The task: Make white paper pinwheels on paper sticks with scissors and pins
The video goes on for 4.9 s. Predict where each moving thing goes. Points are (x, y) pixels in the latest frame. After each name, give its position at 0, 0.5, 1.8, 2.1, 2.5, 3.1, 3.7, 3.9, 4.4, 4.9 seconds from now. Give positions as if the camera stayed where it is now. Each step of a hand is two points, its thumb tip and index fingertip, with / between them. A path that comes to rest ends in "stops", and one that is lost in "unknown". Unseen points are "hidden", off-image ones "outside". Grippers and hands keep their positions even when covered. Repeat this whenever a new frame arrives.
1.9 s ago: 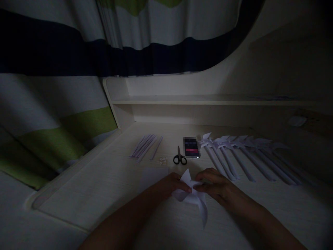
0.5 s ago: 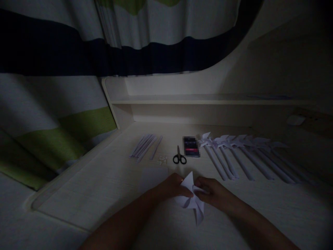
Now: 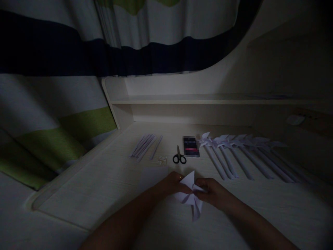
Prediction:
white paper pinwheel: (193, 192) (193, 173) (193, 172) (193, 172) (191, 174) (191, 175) (194, 190) stops
left hand: (192, 193)/(189, 191) (192, 181)/(194, 175) (191, 177)/(188, 179) (192, 178)/(188, 180) (192, 178)/(190, 178) (190, 179)/(190, 181) (194, 194)/(190, 193) (193, 193)/(189, 191) (191, 193)/(187, 191) (191, 190)/(189, 191)
right hand: (194, 194)/(192, 195) (196, 176)/(195, 176) (198, 175)/(194, 173) (196, 175)/(195, 175) (194, 177)/(194, 179) (198, 171)/(201, 174) (199, 182)/(194, 179) (201, 188)/(193, 188) (198, 189)/(192, 191) (197, 187)/(193, 188)

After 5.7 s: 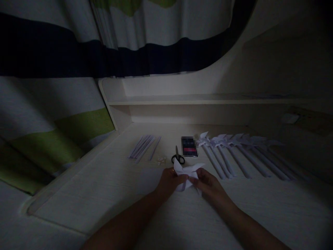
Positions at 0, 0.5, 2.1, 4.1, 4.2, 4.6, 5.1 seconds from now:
white paper pinwheel: (188, 175) (188, 177) (190, 190) (165, 156) (167, 157) (178, 166) (182, 170)
black-handled scissors: (177, 156) (177, 156) (177, 156) (204, 171) (212, 168) (218, 174) (205, 189)
left hand: (189, 177)/(187, 178) (190, 179)/(186, 181) (188, 192)/(183, 193) (165, 158)/(165, 160) (167, 159)/(166, 162) (176, 167)/(177, 168) (182, 172)/(181, 175)
right hand: (191, 177)/(194, 178) (191, 178)/(192, 180) (192, 190)/(193, 190) (200, 174)/(196, 167) (203, 170)/(202, 164) (200, 170)/(202, 174) (192, 180)/(191, 183)

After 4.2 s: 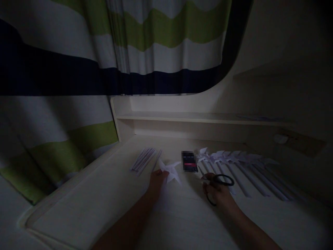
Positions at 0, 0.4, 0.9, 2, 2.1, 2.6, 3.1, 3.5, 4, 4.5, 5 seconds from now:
white paper pinwheel: (170, 171) (180, 180) (184, 185) (185, 186) (184, 186) (184, 186) (186, 187) stops
black-handled scissors: (212, 183) (217, 188) (206, 202) (204, 200) (204, 200) (202, 201) (203, 206) (203, 208) (206, 207) (205, 213) (208, 200)
left hand: (169, 173)/(169, 176) (178, 181)/(179, 182) (184, 187)/(183, 190) (184, 188)/(184, 191) (184, 188)/(184, 192) (184, 188)/(181, 193) (184, 189)/(183, 194) stops
right hand: (204, 185)/(203, 180) (201, 184)/(203, 189) (194, 195)/(193, 197) (195, 194)/(193, 197) (195, 195)/(192, 198) (195, 196)/(190, 196) (195, 199)/(189, 197) (196, 200)/(190, 198) (196, 199)/(193, 201) (196, 202)/(191, 202) (193, 192)/(196, 202)

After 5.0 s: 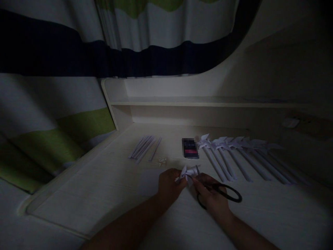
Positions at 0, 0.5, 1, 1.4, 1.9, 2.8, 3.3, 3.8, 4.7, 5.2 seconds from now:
black-handled scissors: (210, 188) (206, 205) (208, 188) (209, 205) (212, 189) (209, 205) (210, 189) (211, 206) (209, 188) (209, 189)
left hand: (184, 177)/(185, 180) (184, 179)/(184, 182) (182, 178)/(186, 178) (185, 182)/(184, 186) (183, 178)/(185, 181) (185, 181)/(185, 186) (183, 180)/(187, 179) (186, 182)/(186, 187) (183, 179)/(187, 178) (183, 177)/(188, 173)
right hand: (194, 179)/(197, 189) (196, 191)/(191, 190) (193, 179)/(195, 190) (197, 192)/(192, 191) (193, 181)/(194, 189) (197, 192)/(191, 191) (192, 179)/(193, 187) (195, 194)/(190, 193) (193, 178)/(191, 186) (193, 178)/(191, 183)

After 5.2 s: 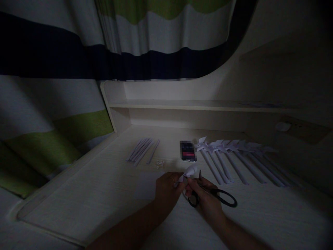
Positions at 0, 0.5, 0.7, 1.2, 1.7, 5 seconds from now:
white paper pinwheel: (187, 176) (185, 176) (185, 177) (185, 178) (186, 178) (143, 152)
black-handled scissors: (207, 192) (206, 197) (204, 198) (203, 206) (205, 196) (174, 160)
left hand: (180, 180)/(185, 176) (181, 180)/(185, 178) (182, 180)/(185, 179) (182, 181)/(184, 180) (182, 181)/(185, 180) (143, 155)/(143, 159)
right hand: (191, 181)/(188, 186) (187, 185)/(188, 187) (190, 186)/(185, 187) (191, 191)/(187, 191) (189, 183)/(192, 193) (156, 170)/(158, 172)

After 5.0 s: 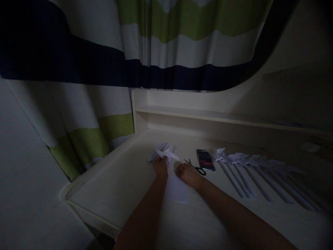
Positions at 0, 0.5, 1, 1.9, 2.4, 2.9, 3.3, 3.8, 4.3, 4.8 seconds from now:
white paper pinwheel: (166, 154) (173, 157) (201, 174) (207, 179) (207, 179) (207, 179) stops
left hand: (166, 157)/(166, 161) (171, 159)/(172, 162) (201, 176)/(201, 176) (209, 182)/(207, 182) (208, 182)/(208, 182) (207, 182)/(208, 182) (209, 181)/(208, 185) (209, 182)/(209, 187) (209, 183)/(209, 185) (209, 181)/(210, 182)
right hand: (177, 173)/(179, 175) (196, 172)/(194, 172) (219, 184)/(218, 185) (214, 185)/(213, 187) (213, 185)/(212, 187) (213, 184)/(212, 185) (213, 182)/(212, 186) (214, 186)/(209, 186) (213, 181)/(211, 185) (213, 181)/(211, 183)

